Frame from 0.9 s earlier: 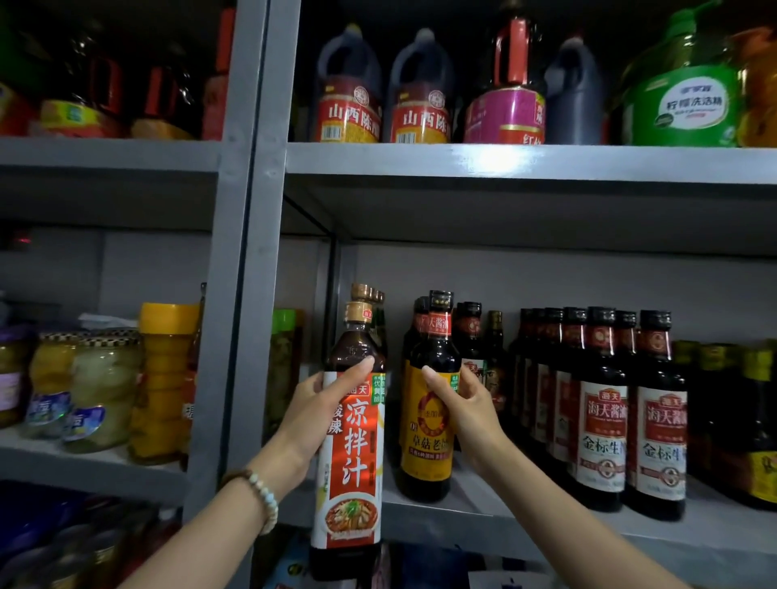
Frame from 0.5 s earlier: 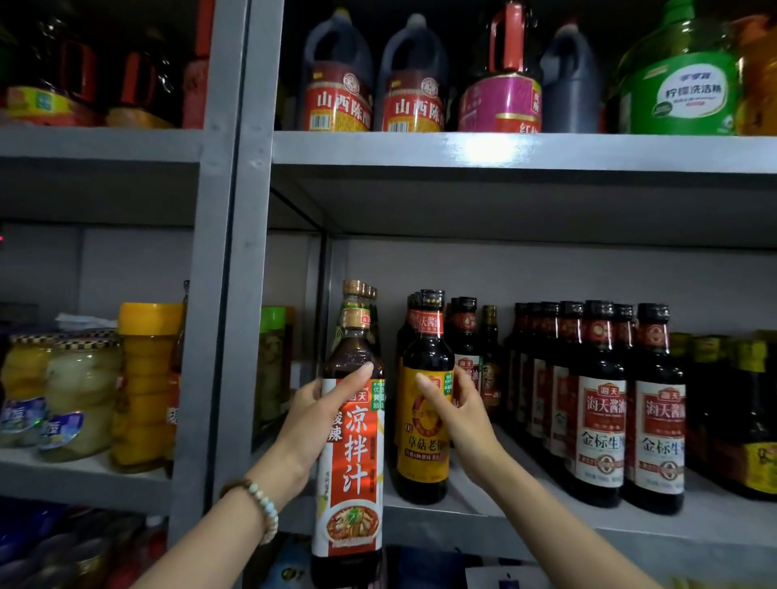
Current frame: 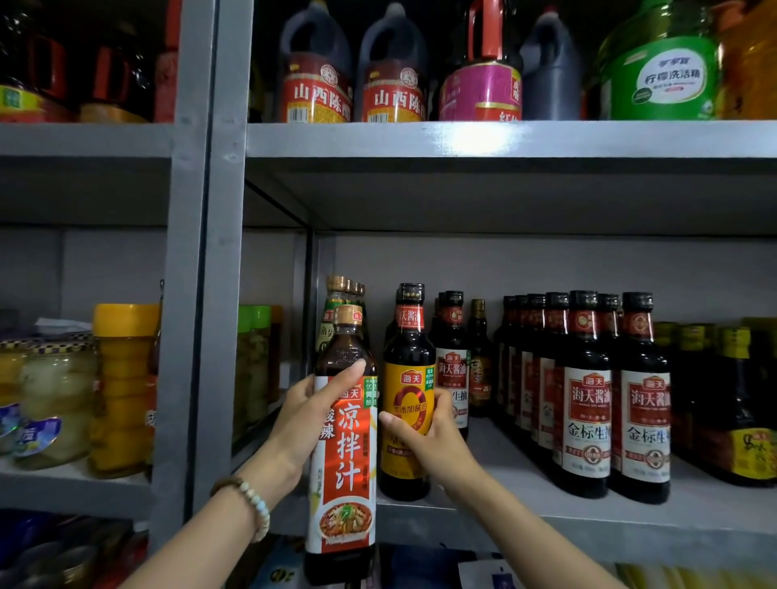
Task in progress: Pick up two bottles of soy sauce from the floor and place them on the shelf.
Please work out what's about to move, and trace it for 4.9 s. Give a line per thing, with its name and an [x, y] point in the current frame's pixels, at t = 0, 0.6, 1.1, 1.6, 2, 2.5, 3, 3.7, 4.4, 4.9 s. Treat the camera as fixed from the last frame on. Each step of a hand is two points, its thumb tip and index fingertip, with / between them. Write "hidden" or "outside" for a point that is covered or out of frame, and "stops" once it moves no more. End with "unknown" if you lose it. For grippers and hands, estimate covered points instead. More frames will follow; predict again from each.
dark sauce bottle with red-and-white label and gold cap: [342, 452] [404, 413] [710, 392] [776, 396] [737, 408] [740, 409] [688, 381] [660, 380] stops
dark soy sauce bottle with yellow label: [407, 398] [395, 396] [385, 395] stops
left hand: [366, 375]/[359, 386] [427, 341]/[424, 352] [746, 319]/[717, 331] [743, 344]/[717, 332] [721, 361]/[699, 354] [738, 379]/[697, 353] [691, 355]/[651, 349] [661, 368]/[634, 359] [666, 377]/[630, 361] [676, 376]/[632, 360]
right hand: [382, 419]/[412, 391] [438, 395]/[431, 377] [733, 380]/[694, 357] outside/[748, 365] [743, 395]/[708, 377] [716, 321]/[697, 307] [667, 314]/[652, 304] [635, 319]/[634, 313] [656, 342]/[632, 310] [658, 341]/[635, 309]

